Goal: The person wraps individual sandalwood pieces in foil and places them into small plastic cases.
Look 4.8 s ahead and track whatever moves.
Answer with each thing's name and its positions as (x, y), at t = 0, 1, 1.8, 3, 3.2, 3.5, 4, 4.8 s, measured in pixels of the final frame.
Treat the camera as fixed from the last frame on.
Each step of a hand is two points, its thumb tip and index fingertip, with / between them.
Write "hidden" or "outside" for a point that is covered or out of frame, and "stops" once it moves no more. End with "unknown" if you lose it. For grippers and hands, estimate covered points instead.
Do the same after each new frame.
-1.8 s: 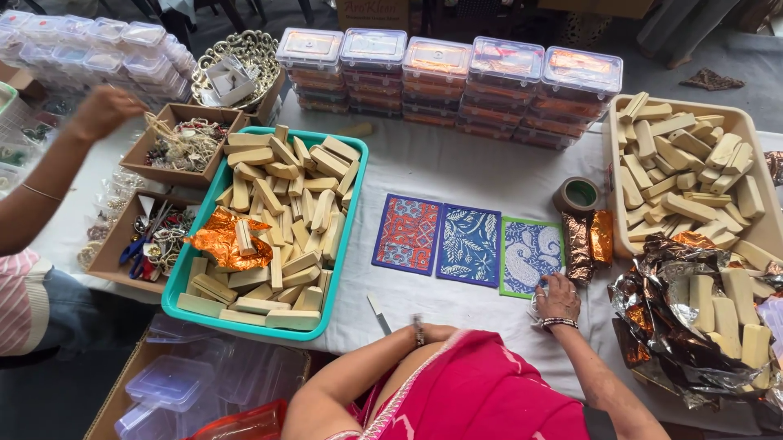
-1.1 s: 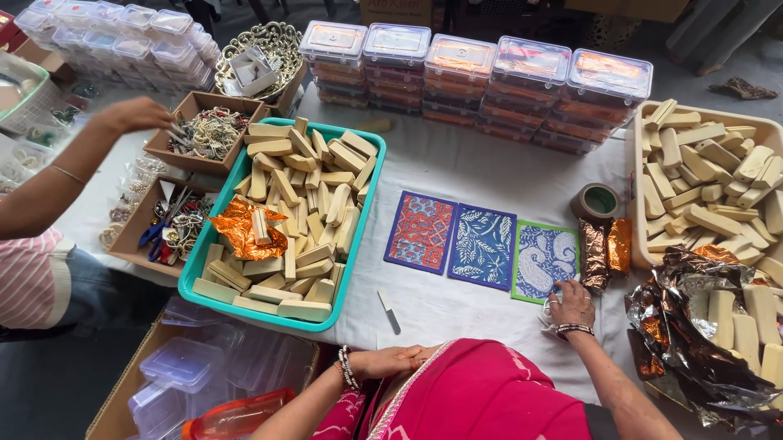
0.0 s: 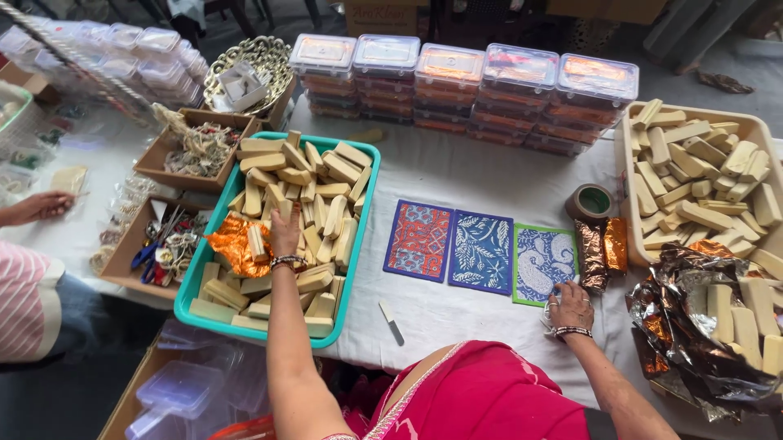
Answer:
grooved sandalwood piece: hidden (380, 209) (469, 282) (514, 306) (499, 289) stops
plain sandalwood piece: hidden (389, 226) (448, 261) stops
white wiping cloth: (549, 315) (549, 315) (532, 288) (530, 268) (532, 274) (506, 288) (532, 272) (499, 295)
left hand: (293, 203)/(290, 209) (388, 228)/(383, 220) (461, 256)/(477, 267) (515, 284)/(526, 292) (504, 275)/(505, 273) (495, 278)/(504, 283) (497, 284)/(505, 282) (493, 278)/(505, 281)
right hand: (549, 297)/(558, 283) (551, 301)/(557, 287) (530, 288)/(535, 275) (540, 260)/(536, 257) (541, 269)/(544, 256) (504, 284)/(502, 270) (535, 261)/(533, 256) (503, 281)/(509, 271)

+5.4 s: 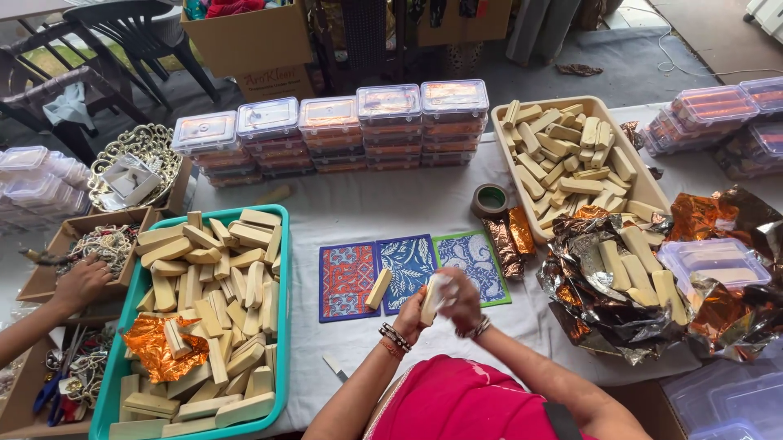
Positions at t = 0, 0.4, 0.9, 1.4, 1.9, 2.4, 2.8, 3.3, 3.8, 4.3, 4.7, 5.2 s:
grooved sandalwood piece: (431, 299) (438, 311) (433, 315) (429, 305) (427, 296) (408, 285) stops
plain sandalwood piece: (378, 288) (378, 288) (378, 288) (378, 288) (378, 288) (375, 275) (403, 294) (444, 306) (435, 300) (425, 293) (437, 311) (430, 304)
white wiping cloth: (443, 291) (454, 276) (438, 295) (427, 308) (467, 280) (464, 306) (459, 297) (453, 276) (427, 300) (448, 277) (447, 276) (433, 303)
left hand: (423, 286)/(438, 294) (438, 293)/(449, 301) (438, 294)/(444, 305) (428, 286)/(442, 286) (430, 282)/(435, 289) (381, 285)/(372, 265) (404, 284)/(405, 281) (444, 294)/(450, 313) (427, 281)/(442, 280) (421, 277)/(433, 281) (435, 293)/(446, 293) (429, 292)/(440, 294)
right hand: (435, 288)/(438, 272) (453, 265)/(447, 274) (430, 284)/(433, 278) (420, 307)/(417, 290) (462, 274)/(468, 275) (455, 317)/(463, 289) (459, 296)/(458, 287) (452, 270)/(451, 270) (421, 300)/(418, 284) (442, 273)/(444, 264) (449, 266)/(447, 268) (422, 298)/(425, 291)

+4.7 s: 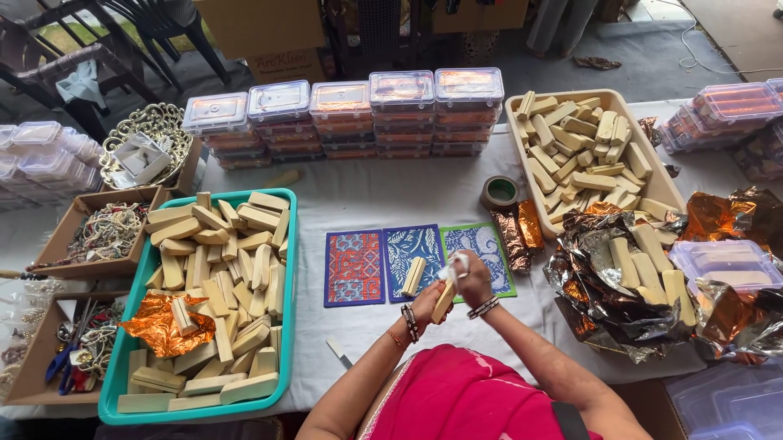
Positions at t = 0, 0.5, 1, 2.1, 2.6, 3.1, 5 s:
grooved sandalwood piece: (414, 275) (414, 275) (414, 275) (414, 275) (417, 270) (394, 275) (343, 284)
plain sandalwood piece: (443, 302) (436, 294) (430, 287) (443, 293) (405, 269) (383, 274) (331, 292)
white wiping cloth: (454, 268) (439, 294) (448, 280) (463, 263) (466, 295) stops
left hand: (441, 284)/(452, 285) (435, 283)/(445, 285) (427, 271)/(441, 274) (453, 288)/(450, 290) (420, 284)/(396, 257) (395, 291)/(372, 259) unknown
right hand: (456, 258)/(454, 260) (428, 289)/(432, 282) (437, 274)/(442, 262) (463, 261)/(463, 262) (464, 302)/(465, 279) stops

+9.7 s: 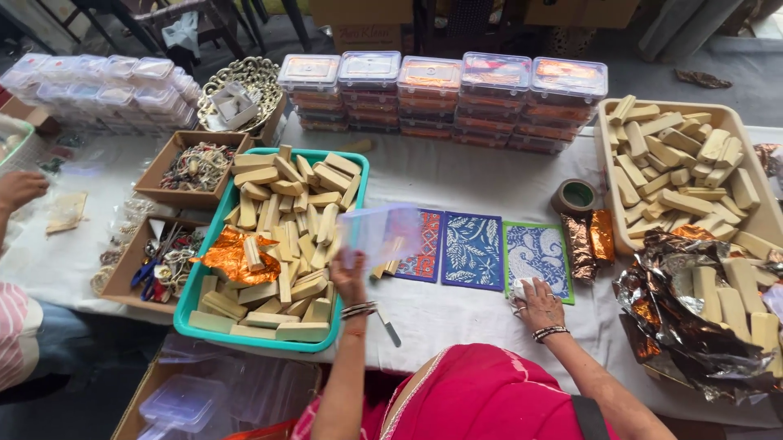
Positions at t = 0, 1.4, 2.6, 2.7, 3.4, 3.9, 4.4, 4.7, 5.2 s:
white wiping cloth: (520, 293) (541, 287) (540, 281) (511, 275) (520, 276) (535, 274) (561, 279) (583, 290) (583, 290)
clear plastic case with hinged lid: (379, 237) (465, 279) (482, 298) (483, 294) (469, 268) (459, 254) (471, 254) stops
dark copper foil packet: (579, 247) (579, 247) (579, 247) (579, 247) (579, 247) (579, 247) (579, 247) (579, 247) (580, 231)
left hand: (358, 256)/(342, 248) (460, 277)/(440, 261) (454, 280)/(464, 284) (454, 282)/(465, 282) (437, 275)/(433, 246) (428, 263)/(429, 239) (444, 269)/(443, 246) (441, 269)/(438, 253) (433, 270)/(429, 255)
right hand: (516, 301)/(523, 278) (473, 300)/(474, 270) (494, 270)/(491, 271) (503, 262)/(504, 260) (504, 279)/(503, 264) (514, 303)/(512, 282) (553, 292)/(558, 282) (572, 258)/(582, 243) (571, 257)/(584, 240)

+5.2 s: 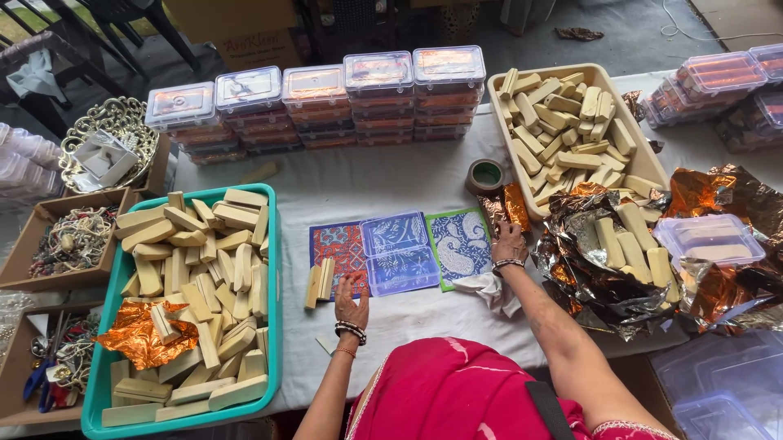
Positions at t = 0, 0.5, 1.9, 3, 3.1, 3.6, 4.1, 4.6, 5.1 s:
dark copper foil packet: (495, 214) (459, 228) (408, 251) (407, 278) (407, 278) (406, 278) (406, 284) (411, 283) (415, 282)
left hand: (366, 289)/(358, 275) (364, 268)/(356, 254) (394, 263)/(393, 256) (391, 293)/(373, 280) (391, 295)/(373, 280) (392, 296)/(374, 280) (388, 295)/(375, 280) (386, 291)/(376, 280) (378, 289)/(376, 282)
right hand: (492, 240)/(500, 221) (477, 233)/(467, 230) (428, 272)/(429, 246) (420, 264)/(429, 279) (419, 263)/(431, 277) (418, 264)/(427, 253) (413, 290)/(392, 281) (428, 258)/(427, 246) (505, 224)/(521, 206)

